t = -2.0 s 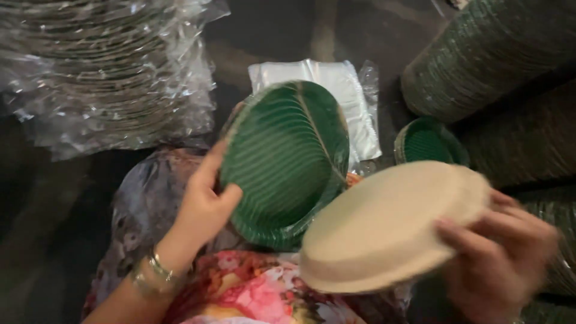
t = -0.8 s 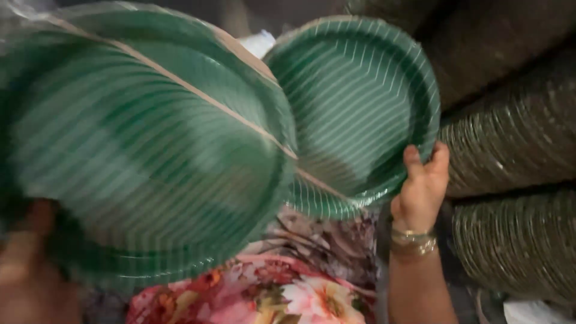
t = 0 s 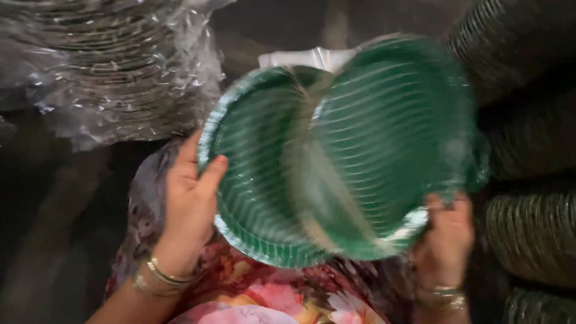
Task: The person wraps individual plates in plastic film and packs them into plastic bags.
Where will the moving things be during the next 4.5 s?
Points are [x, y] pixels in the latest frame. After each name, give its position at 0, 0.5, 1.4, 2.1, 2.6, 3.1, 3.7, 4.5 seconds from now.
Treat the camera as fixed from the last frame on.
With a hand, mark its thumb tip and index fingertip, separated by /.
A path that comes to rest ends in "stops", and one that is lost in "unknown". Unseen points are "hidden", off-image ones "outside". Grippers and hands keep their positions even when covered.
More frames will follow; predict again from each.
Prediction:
stack of green leaf-print paper plates: [275, 167] [362, 190] [352, 190] [180, 208] [181, 174] stops
clear plastic bag: hidden hidden hidden [327, 131] [338, 123] [335, 128] [331, 125] [345, 128]
left hand: [220, 158]/[210, 125] [307, 227]/[324, 177] [287, 223]/[301, 159] [133, 168]/[97, 130] [352, 132]/[352, 107] [358, 124]/[364, 110] [368, 114]/[361, 116] [372, 118]/[367, 124]
right hand: [430, 200]/[443, 183] [376, 204]/[421, 180] [358, 203]/[390, 174] [333, 165]/[339, 144] [370, 140]/[369, 136] [375, 117]/[373, 121] [377, 116]/[371, 126] [383, 123]/[374, 137]

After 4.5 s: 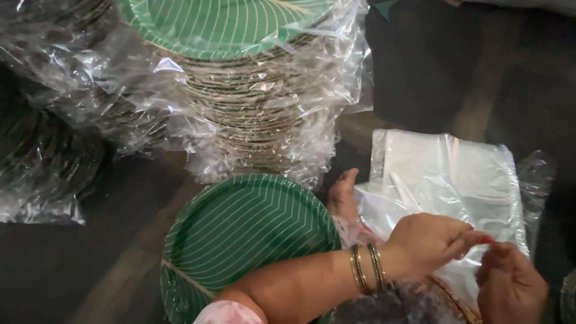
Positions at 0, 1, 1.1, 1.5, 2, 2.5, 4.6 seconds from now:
clear plastic bag: [441, 234] [422, 234] [419, 234] [430, 229] [436, 218] [286, 159] [258, 32]
left hand: [480, 242]/[472, 244] [461, 240]/[453, 237] [458, 244]/[447, 238] [465, 218]/[464, 202] [352, 159]/[357, 151] [220, 154]/[247, 147] [349, 166]/[310, 121]
right hand: [498, 249]/[481, 262] [478, 237]/[499, 224] [472, 242]/[487, 225] [485, 245]/[477, 230] [555, 278]/[569, 237] [372, 183]/[353, 153] unknown

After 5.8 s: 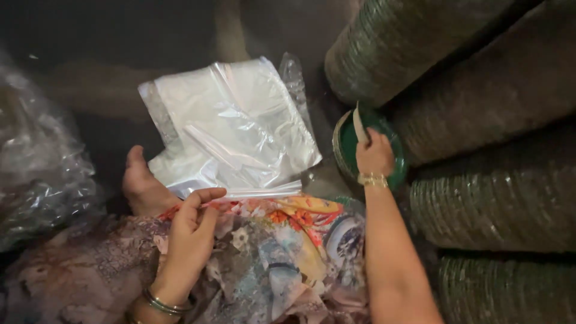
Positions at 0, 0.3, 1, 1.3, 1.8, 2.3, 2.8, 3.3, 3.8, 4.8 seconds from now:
stack of green leaf-print paper plates: [362, 126] [259, 174] [249, 227] [247, 230] [204, 191] [215, 180] [213, 180] [218, 183] [223, 189] [225, 203]
small bunch of green paper plates: hidden hidden hidden hidden [367, 145] [362, 134] [355, 130] [357, 131] [356, 133] [181, 191]
left hand: [218, 204]/[224, 192] [244, 237]/[214, 180] outside/[221, 236] [243, 304]/[199, 222] [154, 225]/[134, 174] [177, 203]/[149, 150] [175, 204]/[162, 165] [177, 206]/[165, 170] [178, 209]/[166, 175] [196, 215]/[178, 163]
right hand: [365, 142]/[367, 130] [333, 236]/[324, 206] [305, 261]/[289, 232] [302, 275]/[302, 242] [422, 246]/[425, 227] [356, 157]/[361, 145] [348, 152]/[354, 142] [345, 156]/[352, 145] [351, 152]/[358, 143] [303, 218]/[306, 208]

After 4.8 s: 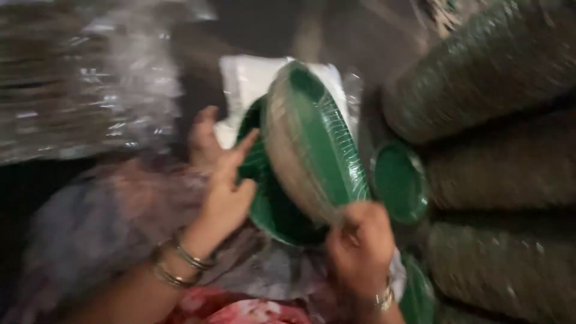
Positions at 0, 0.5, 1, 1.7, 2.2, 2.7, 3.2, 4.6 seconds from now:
stack of green leaf-print paper plates: [275, 184] [322, 214] [330, 220] [311, 227] [342, 237] [346, 246] [351, 247] [132, 230]
left hand: [246, 185]/[251, 135] outside/[300, 251] outside/[337, 279] outside/[317, 242] outside/[346, 287] outside/[344, 291] outside/[344, 289] [167, 186]/[170, 149]
right hand: [340, 224]/[348, 215] [307, 318]/[314, 298] outside [420, 236]/[442, 224] [386, 300]/[427, 309] [410, 289]/[414, 308] [392, 278]/[395, 281] unknown

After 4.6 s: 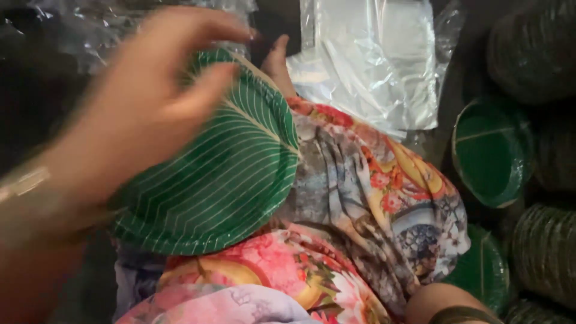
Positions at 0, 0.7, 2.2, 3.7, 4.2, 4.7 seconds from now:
clear plastic bag: [360, 76] [355, 58] [335, 56] [348, 76] [336, 95] [341, 102]
left hand: [224, 57]/[230, 15] [344, 37]/[350, 29] [347, 39]/[345, 40] [394, 59]/[383, 63] [397, 66]/[381, 80] [384, 81]/[373, 78]

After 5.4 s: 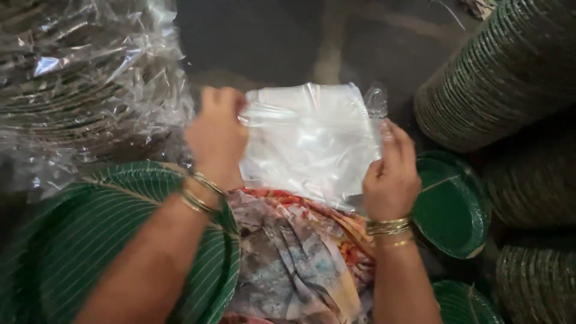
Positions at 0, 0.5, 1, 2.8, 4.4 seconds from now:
clear plastic bag: [311, 148] [186, 147] [143, 183] outside hidden
stack of green leaf-print paper plates: [450, 203] [450, 203] [450, 203] [450, 203] [302, 193]
left hand: [239, 117]/[242, 104] [84, 164]/[111, 158] [51, 260]/[73, 226] [77, 90]/[44, 56] [255, 186]/[253, 144]
right hand: [382, 160]/[377, 126] [293, 169]/[266, 137] [239, 194]/[236, 180] [431, 256]/[433, 245] [427, 169]/[438, 159]

